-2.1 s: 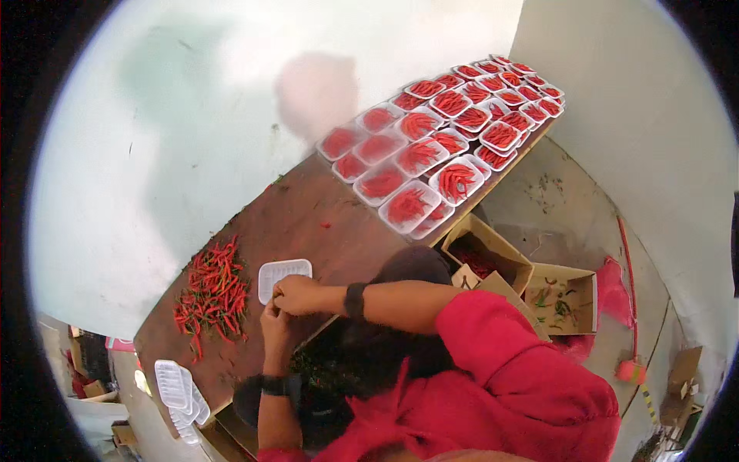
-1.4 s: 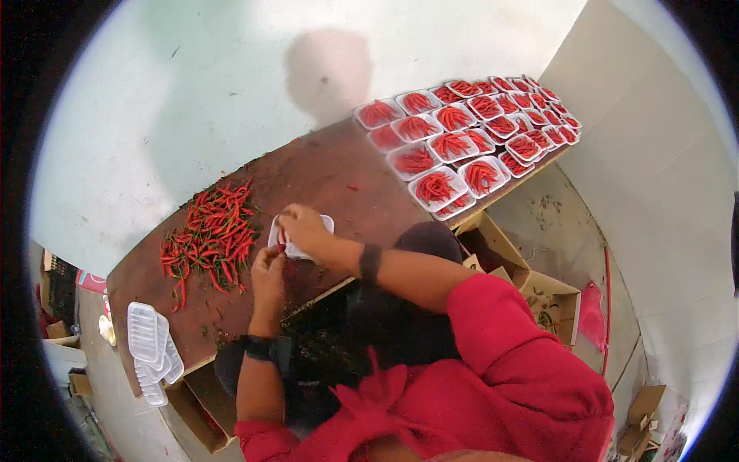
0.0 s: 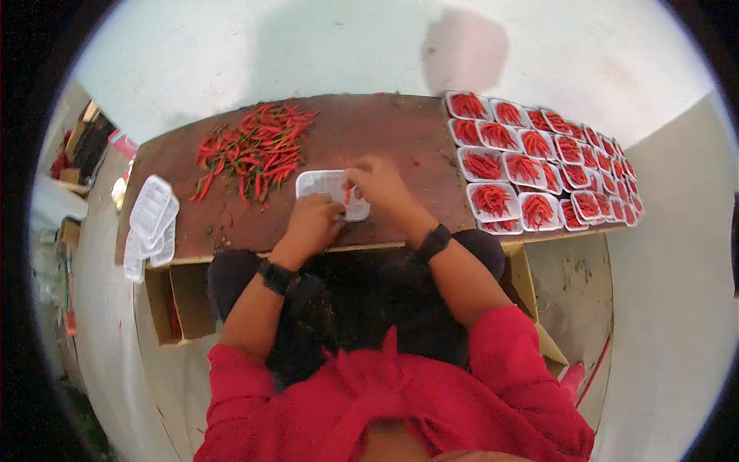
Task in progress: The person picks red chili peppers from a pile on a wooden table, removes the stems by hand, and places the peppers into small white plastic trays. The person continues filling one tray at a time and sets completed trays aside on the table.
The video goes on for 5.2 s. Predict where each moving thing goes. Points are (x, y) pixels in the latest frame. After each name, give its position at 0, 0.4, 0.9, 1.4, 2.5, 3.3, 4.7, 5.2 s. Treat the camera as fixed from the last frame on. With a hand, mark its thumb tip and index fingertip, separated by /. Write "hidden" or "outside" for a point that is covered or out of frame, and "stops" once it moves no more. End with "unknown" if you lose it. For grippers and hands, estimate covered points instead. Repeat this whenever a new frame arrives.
red chili pepper: (348, 192) (338, 196) (326, 199) (316, 197) (320, 197) (325, 197) (349, 203) (349, 203)
left hand: (340, 225)/(339, 212) (333, 206)/(332, 200) (341, 201)/(343, 200) (325, 194)/(323, 185) (325, 190)/(327, 177) (322, 191)/(324, 182) (287, 171)/(281, 159) (309, 175)/(309, 173)
right hand: (347, 172)/(348, 174) (350, 179)/(353, 182) (346, 186)/(350, 183) (347, 192)/(350, 187) (351, 197)/(358, 192) (350, 198)/(358, 194) (339, 191)/(346, 186) (332, 187)/(333, 182)

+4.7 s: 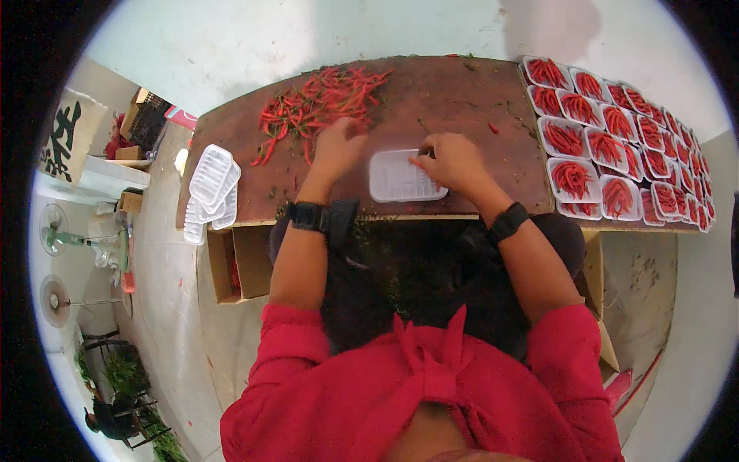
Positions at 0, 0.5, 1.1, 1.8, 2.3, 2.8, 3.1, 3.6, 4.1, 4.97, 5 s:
curved red chili pepper: hidden (395, 148) (403, 153) (407, 163) (408, 161) (407, 161) (408, 164) (407, 163) (396, 176) stops
left hand: (362, 139)/(356, 126) (387, 143)/(387, 141) (396, 163)/(398, 155) (404, 172)/(395, 166) (397, 161)/(390, 154) (402, 164)/(391, 159) (407, 164)/(392, 159) (397, 167)/(394, 157) (378, 149)/(372, 141) (349, 150)/(339, 144) (348, 154)/(339, 144)
right hand: (420, 162)/(428, 156) (413, 157)/(414, 151) (414, 160)/(420, 158) (420, 158)/(433, 154) (426, 165)/(435, 161) (422, 167)/(432, 166) (421, 168)/(429, 166) (417, 167)/(427, 165) (436, 153)/(435, 151) (427, 163)/(432, 162) (427, 163)/(432, 162)

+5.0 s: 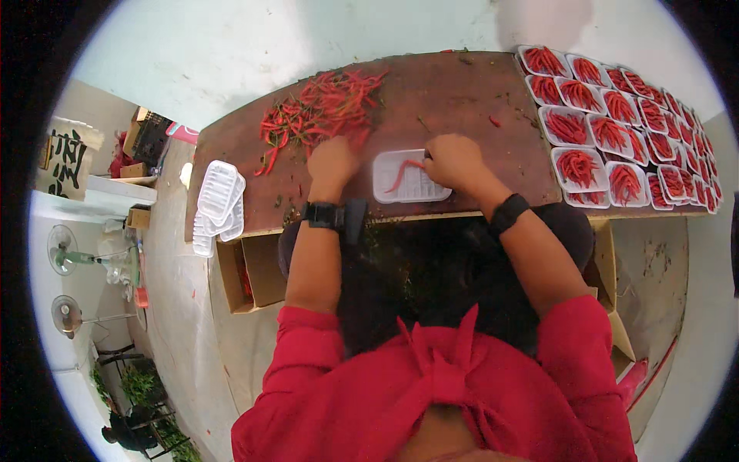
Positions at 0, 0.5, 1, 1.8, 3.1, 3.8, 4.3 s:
red chili pepper: hidden (382, 133) (401, 148) (403, 152) (413, 160) (422, 164) (422, 164)
left hand: (351, 157)/(341, 148) (367, 147)/(362, 134) (389, 151)/(388, 143) (391, 154)/(384, 150) (404, 164)/(394, 161) (365, 135)/(357, 134) (374, 137)/(373, 133)
right hand: (430, 162)/(435, 160) (421, 145)/(418, 136) (421, 149)/(422, 147) (416, 158)/(422, 153) (425, 161)/(433, 158) (432, 147)/(436, 142) (415, 140)/(416, 132)

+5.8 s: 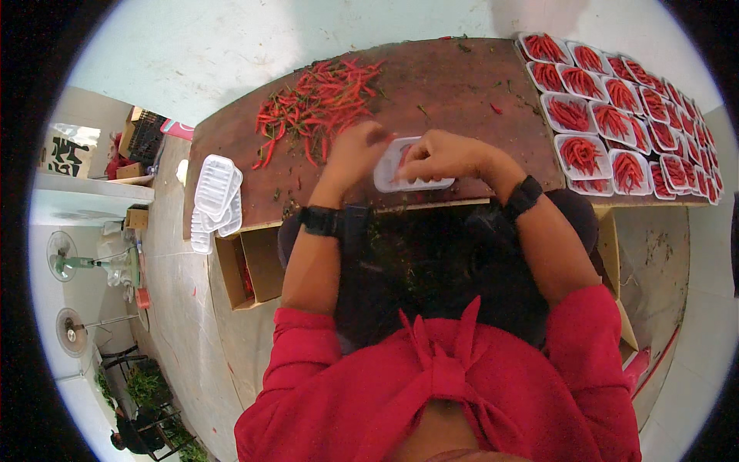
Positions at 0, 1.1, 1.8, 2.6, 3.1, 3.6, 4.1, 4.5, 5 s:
red chili pepper: (386, 137) (409, 149) (401, 154) (401, 154) (394, 155) (386, 149) (511, 114) (595, 252) hidden
left hand: (386, 144)/(384, 133) (397, 151)/(390, 147) (330, 142)/(325, 140) (329, 141)/(326, 137) (342, 154)/(336, 151) (343, 155)/(335, 149) (350, 147)/(344, 138) (354, 145)/(348, 139) (361, 140)/(356, 131)
right hand: (402, 176)/(416, 178) (418, 147)/(423, 146) (410, 137)/(416, 133) (406, 133)/(409, 130) (402, 154)/(400, 148) (391, 152)/(390, 147) (513, 95)/(522, 89) (597, 241)/(604, 239) (530, 125)/(533, 119)

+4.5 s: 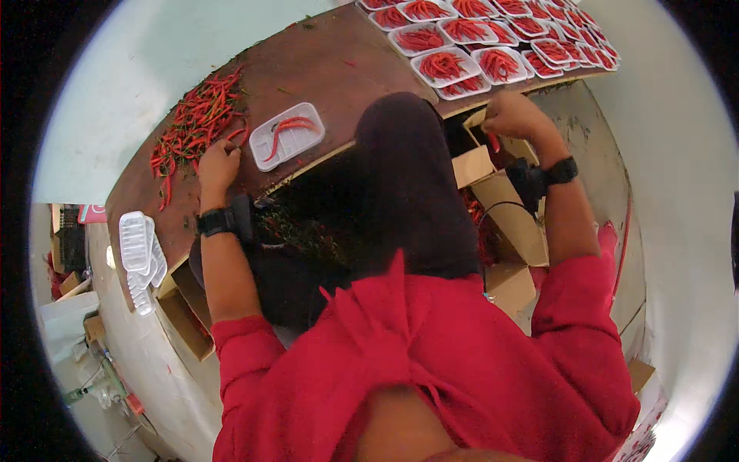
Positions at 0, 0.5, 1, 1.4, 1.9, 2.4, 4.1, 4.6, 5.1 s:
red chili pepper: (236, 134) (237, 134) (242, 137) (258, 119) (265, 121) (260, 124) (264, 112) (289, 130) (289, 130)
left hand: (235, 150)/(229, 148) (239, 142)/(233, 137) (244, 147)/(237, 139) (252, 137)/(252, 129) (254, 134)/(252, 129) (247, 132)/(240, 133) (240, 114)/(235, 103) (255, 125)/(255, 121) (278, 132)/(268, 135)
right hand: (489, 129)/(497, 126) (357, 46)/(363, 44) (287, 109)/(286, 106) (272, 115)/(266, 111) (278, 116)/(280, 112) (270, 121)/(275, 116) (270, 111)/(276, 110) (273, 106)/(280, 104) (299, 110)/(300, 112)

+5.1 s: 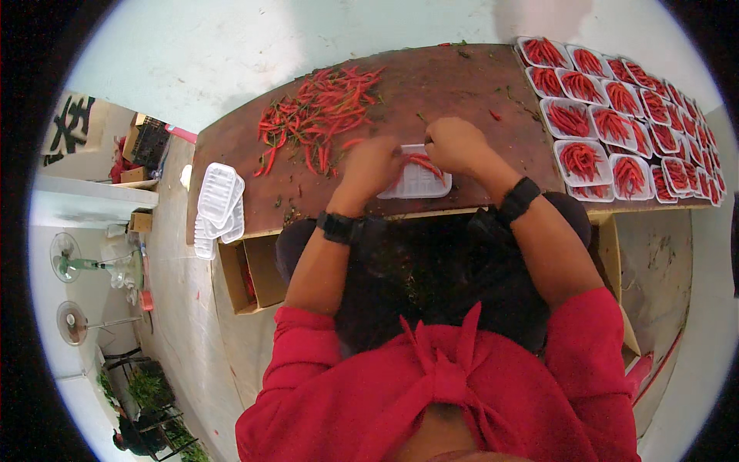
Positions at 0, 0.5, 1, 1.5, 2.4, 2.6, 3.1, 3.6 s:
left hand: (404, 158)/(393, 155) (404, 160)/(394, 156) (398, 146)/(398, 132) (421, 155)/(422, 148) (392, 144)/(390, 136) (385, 143)/(380, 134) (383, 142)/(382, 139) (380, 142)/(377, 133)
right hand: (434, 148)/(434, 148) (428, 152)/(431, 151) (395, 117)/(400, 128) (401, 112)/(399, 153) (415, 150)/(427, 151) (423, 160)/(431, 159) (422, 164)/(434, 160) (429, 158)/(435, 153)

